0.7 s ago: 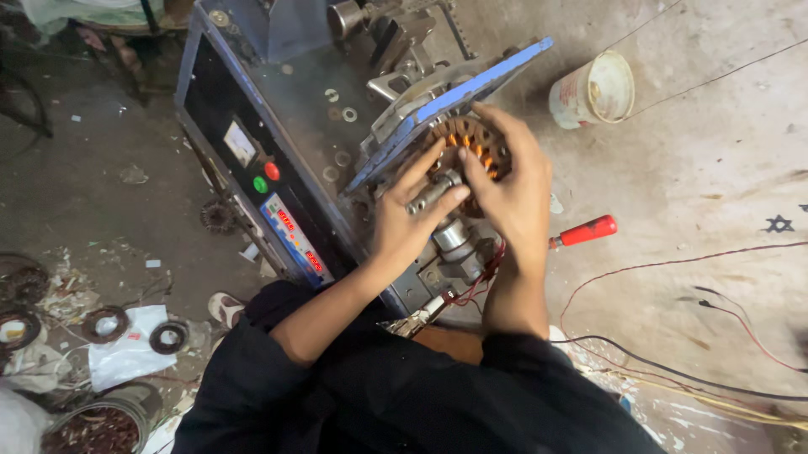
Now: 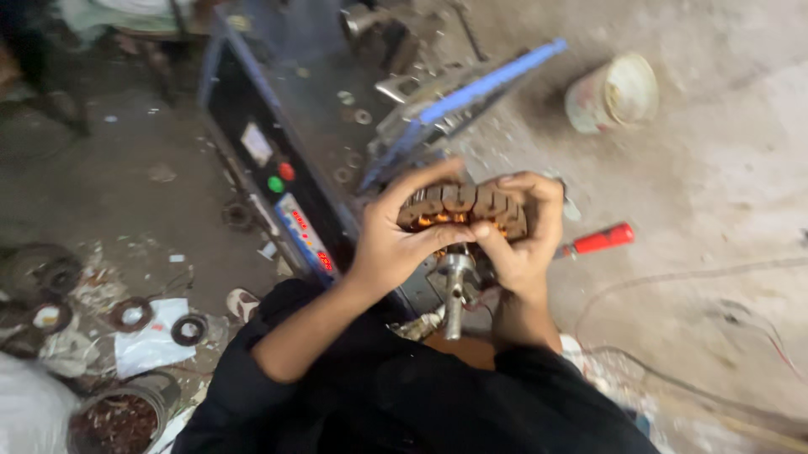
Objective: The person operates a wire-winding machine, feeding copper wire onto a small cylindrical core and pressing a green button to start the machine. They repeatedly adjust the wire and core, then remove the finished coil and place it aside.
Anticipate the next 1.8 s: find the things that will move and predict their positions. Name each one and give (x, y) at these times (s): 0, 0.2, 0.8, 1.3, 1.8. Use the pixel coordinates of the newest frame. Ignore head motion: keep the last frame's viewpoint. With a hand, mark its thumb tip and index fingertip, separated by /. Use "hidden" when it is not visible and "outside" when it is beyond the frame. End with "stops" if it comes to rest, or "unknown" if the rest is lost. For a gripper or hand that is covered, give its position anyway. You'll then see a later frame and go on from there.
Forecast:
copper-wound stator with steel shaft: (461, 221) (434, 241) (407, 244) (372, 217) (407, 251)
left hand: (466, 229)/(453, 159) (433, 241)/(427, 199) (398, 227)/(395, 194) (352, 196)/(355, 168) (391, 233)/(393, 205)
right hand: (478, 227)/(510, 184) (476, 189)/(464, 164) (477, 197)/(481, 205) (485, 214)/(475, 197) (495, 197)/(485, 216)

